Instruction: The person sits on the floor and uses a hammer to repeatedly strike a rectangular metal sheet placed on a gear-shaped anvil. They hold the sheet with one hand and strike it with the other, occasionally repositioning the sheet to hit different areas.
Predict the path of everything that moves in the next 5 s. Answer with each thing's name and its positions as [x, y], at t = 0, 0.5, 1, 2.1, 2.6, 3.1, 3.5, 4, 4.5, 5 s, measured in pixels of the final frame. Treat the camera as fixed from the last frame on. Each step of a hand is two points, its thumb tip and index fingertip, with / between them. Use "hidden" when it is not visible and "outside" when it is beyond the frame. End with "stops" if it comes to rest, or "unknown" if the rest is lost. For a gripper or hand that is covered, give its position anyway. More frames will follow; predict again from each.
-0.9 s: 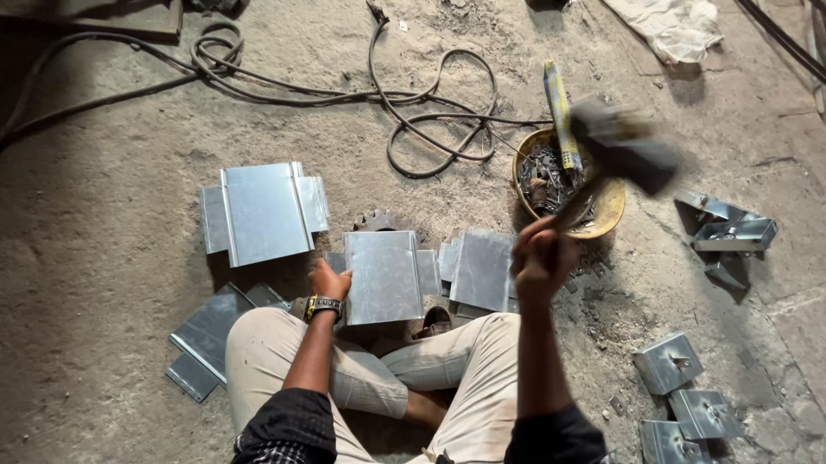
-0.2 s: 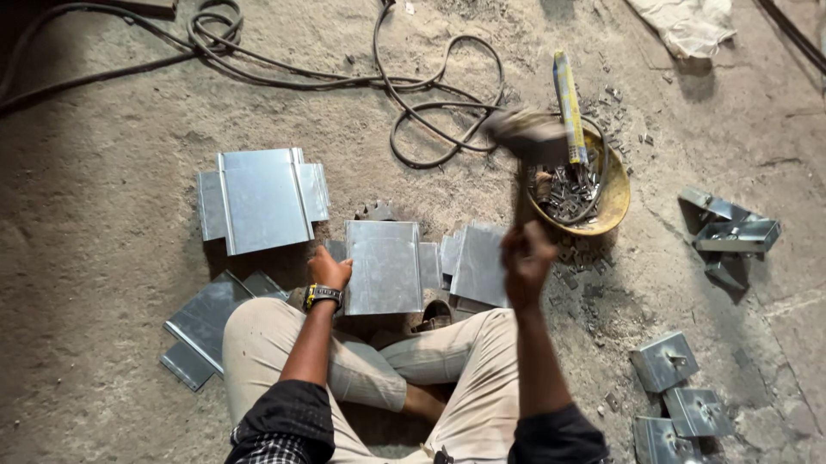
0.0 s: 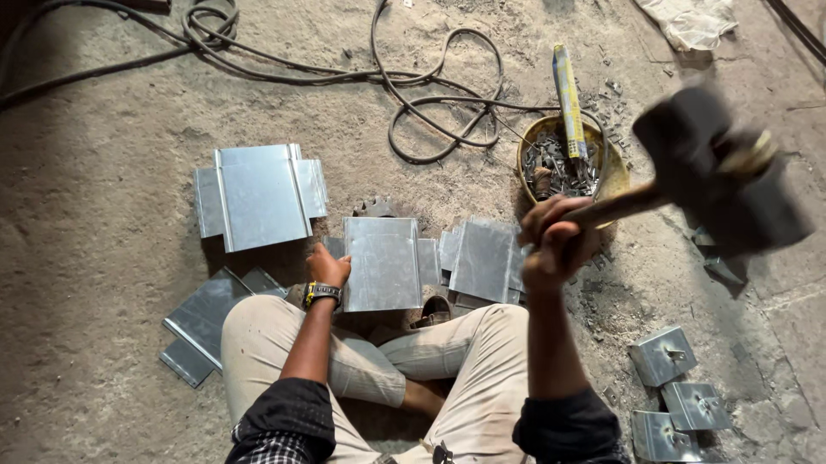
hammer with wooden handle: [678, 184] [523, 183] [432, 231] [702, 198] [444, 195] [428, 234] [664, 207] [453, 203] [488, 214] [740, 222]
rectangular metal sheet with side tabs: [382, 263] [380, 263] [380, 257] [376, 251] [374, 244] [371, 244] [373, 240] [370, 238] stops
left hand: [347, 257]/[324, 253] [346, 254]/[321, 249] [346, 249]/[321, 244] [341, 243]/[318, 239] [340, 237]/[317, 233] [338, 236]/[315, 233] [338, 235]/[316, 231] [335, 232]/[312, 230] stops
right hand: [562, 237]/[546, 226] [512, 246]/[504, 258] [443, 267]/[440, 276] [547, 252]/[534, 245] [450, 264]/[444, 272] [430, 269]/[430, 272] [547, 272]/[526, 265] [449, 260]/[439, 264] [454, 259]/[451, 265] [561, 238]/[538, 239]

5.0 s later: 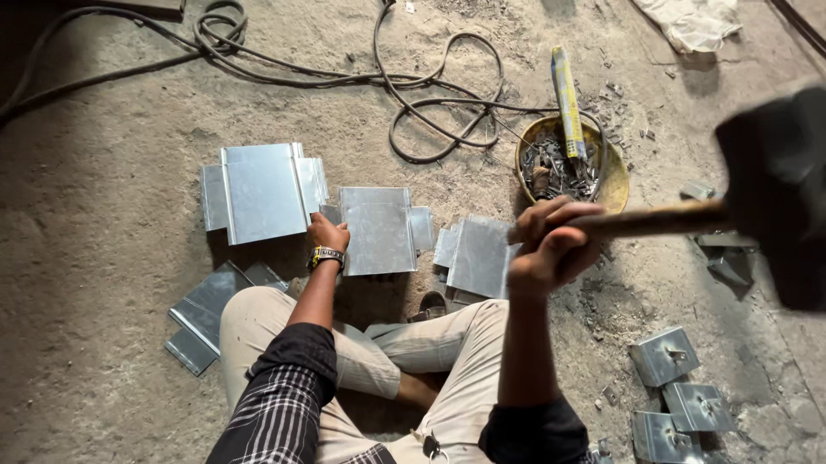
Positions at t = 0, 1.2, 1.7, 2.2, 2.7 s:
hammer with wooden handle: [742, 213] [506, 179] [427, 230] [590, 249] [590, 181]
right hand: [562, 231]/[539, 232] [485, 253]/[473, 265] [434, 270]/[433, 281] [490, 283]/[488, 271] [520, 258]/[508, 261]

